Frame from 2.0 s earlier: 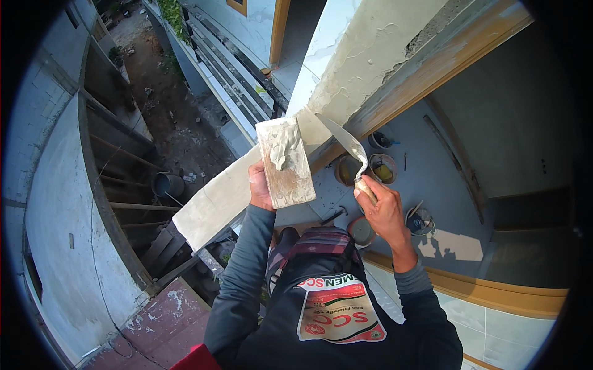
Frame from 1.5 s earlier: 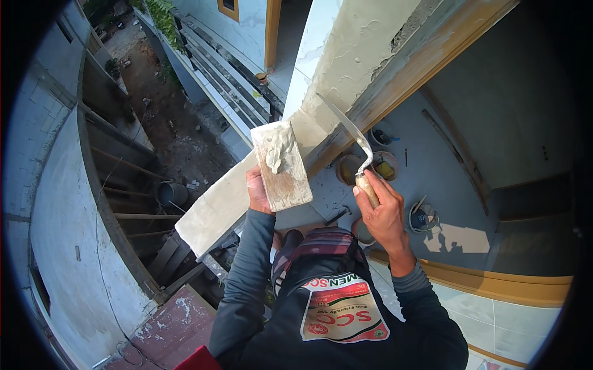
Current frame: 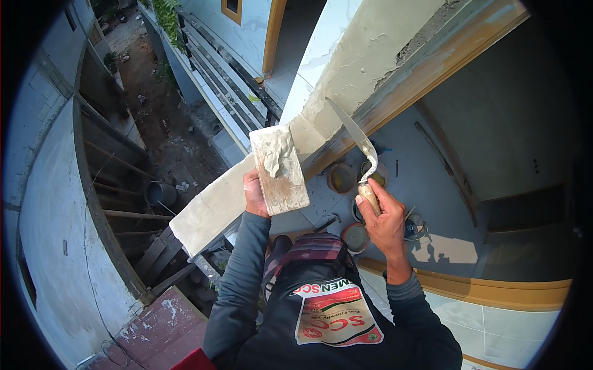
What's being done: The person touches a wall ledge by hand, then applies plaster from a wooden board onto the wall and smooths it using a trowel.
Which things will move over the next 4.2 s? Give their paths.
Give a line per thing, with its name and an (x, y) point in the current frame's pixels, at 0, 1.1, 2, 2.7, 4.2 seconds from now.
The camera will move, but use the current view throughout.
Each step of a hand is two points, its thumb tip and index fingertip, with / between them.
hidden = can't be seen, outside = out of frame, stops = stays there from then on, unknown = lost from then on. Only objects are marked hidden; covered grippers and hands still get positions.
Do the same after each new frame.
pointed steel trowel with wooden handle: (362, 144) (353, 155) (348, 186) (303, 173) (319, 166)
wooden plaster board: (279, 170) (272, 175) (235, 180) (198, 195) (206, 201)
left hand: (255, 168)/(274, 150) (250, 169)/(272, 153) (229, 161)/(251, 138) (190, 179)/(206, 152) (192, 187)/(213, 171)
right hand: (359, 197)/(368, 181) (379, 207)/(362, 191) (357, 220)/(349, 213) (317, 184)/(300, 190) (332, 181)/(311, 184)

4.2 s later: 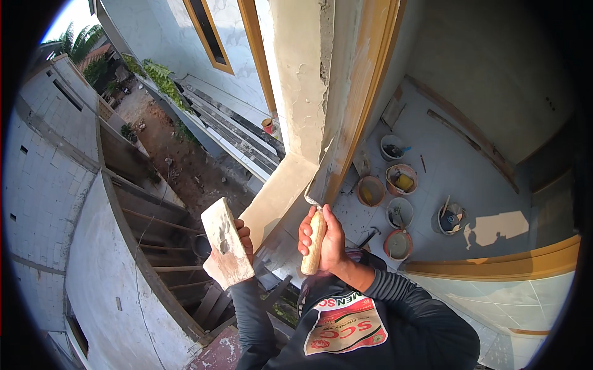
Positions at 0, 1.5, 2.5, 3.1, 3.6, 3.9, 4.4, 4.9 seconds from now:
pointed steel trowel with wooden handle: (312, 192) (354, 157) (359, 152) (357, 152) (371, 122) (340, 206) (364, 182) (383, 132)
wooden plaster board: (227, 242) (248, 239) (244, 241) (252, 238) (257, 231) (282, 197) (302, 197) (307, 162)
left hand: (214, 234)/(227, 218) (231, 239)/(246, 213) (229, 239)/(243, 215) (234, 237)/(249, 212) (238, 229)/(255, 205) (257, 201)/(272, 182) (272, 195)/(294, 177) (284, 159)/(302, 141)
right hand: (328, 202)/(309, 210) (363, 196)/(373, 188) (363, 198)/(371, 186) (366, 193)/(369, 183) (379, 181)/(383, 164) (373, 241)/(373, 222) (396, 209)/(397, 196) (396, 189)/(400, 170)

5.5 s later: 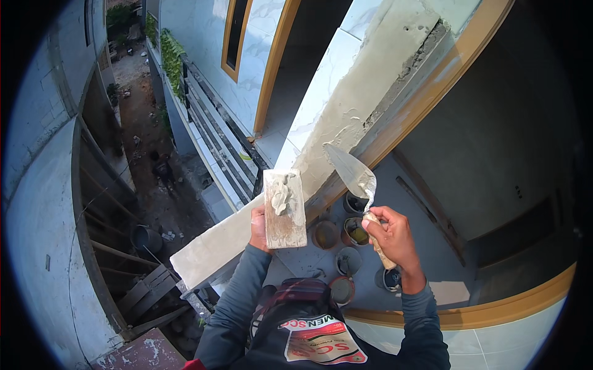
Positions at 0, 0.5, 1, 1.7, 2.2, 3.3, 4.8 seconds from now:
pointed steel trowel with wooden handle: (361, 186) (352, 192) (370, 174) (356, 184) (372, 174) (329, 212) (353, 238)
wooden plaster board: (284, 209) (265, 220) (262, 223) (261, 227) (258, 226) (260, 228) (284, 192)
left hand: (264, 203)/(283, 190) (242, 215)/(262, 202) (239, 220)/(259, 206) (238, 223)/(258, 210) (234, 222)/(254, 209) (237, 223)/(257, 211) (259, 187)/(281, 177)
right hand: (364, 220)/(366, 213) (354, 223)/(355, 220) (373, 211)/(371, 205) (360, 219)/(359, 213) (369, 217)/(370, 207) (328, 241)/(334, 231) (380, 267)/(386, 256)

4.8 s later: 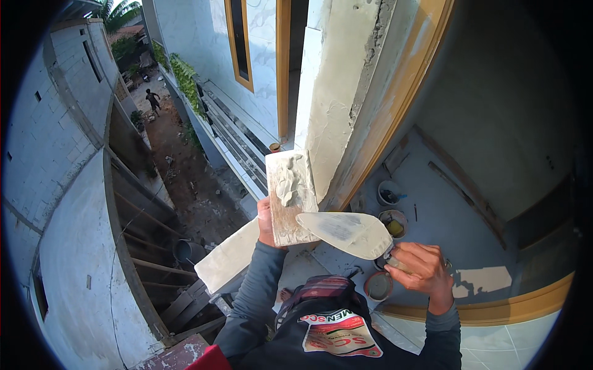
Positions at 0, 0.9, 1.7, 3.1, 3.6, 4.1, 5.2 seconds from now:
pointed steel trowel with wooden handle: (361, 238) (389, 165) (407, 145) (375, 156) (339, 198) (392, 128) (335, 204)
wooden plaster board: (293, 197) (305, 221) (287, 226) (282, 228) (282, 228) (290, 225) (281, 230)
left hand: (269, 195)/(289, 183) (276, 211)/(304, 189) (262, 217)/(285, 205) (260, 220)/(281, 209) (260, 222)/(279, 210) (269, 219)/(287, 209) (260, 225)/(278, 213)
right hand: (392, 266)/(396, 255) (379, 221)/(389, 205) (406, 199)/(409, 185) (387, 198)/(383, 194) (351, 221)/(349, 221) (389, 181)/(391, 169) (339, 227)/(342, 226)

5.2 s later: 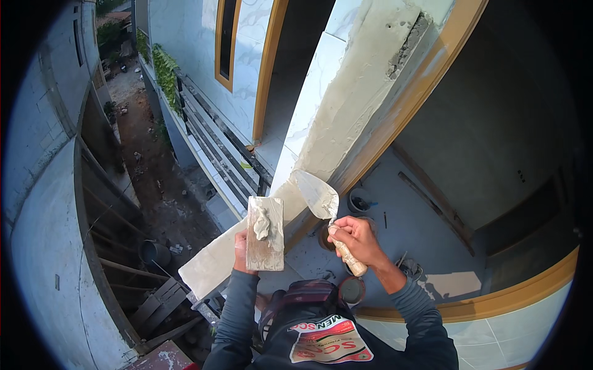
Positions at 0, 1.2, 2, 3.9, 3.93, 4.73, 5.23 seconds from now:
pointed steel trowel with wooden handle: (325, 207) (403, 129) (335, 188) (294, 197) (293, 198) (328, 216) (299, 204)
wooden plaster board: (265, 233) (270, 231) (266, 233) (279, 222) (278, 223) (240, 215) (252, 220)
left hand: (243, 228)/(262, 216) (248, 224)/(268, 212) (244, 226)/(264, 213) (275, 207)/(296, 200) (273, 208)/(294, 200) (236, 204)/(254, 189) (237, 209)/(237, 189)
right hand: (331, 230)/(331, 229) (418, 163)/(408, 162) (332, 222)/(341, 212) (315, 237)/(318, 217) (315, 236)/(318, 217) (345, 245)/(347, 230) (316, 231)/(307, 225)

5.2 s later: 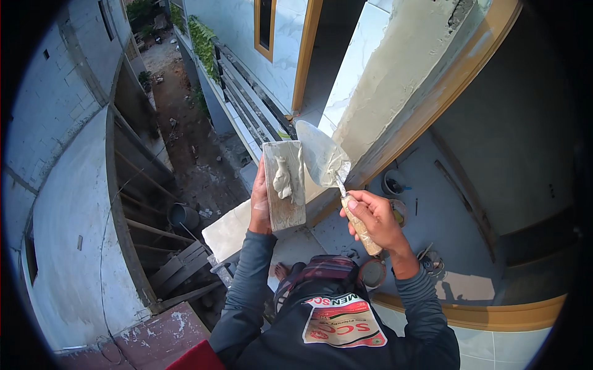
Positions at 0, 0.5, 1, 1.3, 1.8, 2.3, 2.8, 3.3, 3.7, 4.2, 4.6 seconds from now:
pointed steel trowel with wooden handle: (335, 173) (314, 156) (301, 147) (326, 136) (332, 163) (325, 168) (326, 174) (327, 160) (362, 171) (341, 183) (403, 148)
wooden plaster board: (284, 185) (289, 190) (288, 195) (284, 196) (285, 193) (287, 195) (289, 196) (293, 195) (259, 173) (282, 184) (285, 190)
left hand: (270, 173)/(273, 153) (277, 174)/(270, 154) (277, 179)/(274, 160) (265, 184)/(276, 171) (275, 176)/(281, 158) (273, 180)/(287, 170) (272, 182)/(286, 172) (272, 180)/(287, 170) (256, 164)/(280, 146) (275, 173)/(297, 156) (279, 174)/(301, 162)
right hand: (349, 202)/(341, 196) (320, 190)/(315, 186) (311, 172)/(304, 170) (333, 172)/(330, 163) (352, 203)/(351, 182) (343, 209)/(342, 186) (338, 209)/(335, 189) (338, 200)/(339, 179) (375, 212)/(382, 194) (361, 212)/(369, 200) (395, 193)/(410, 177)

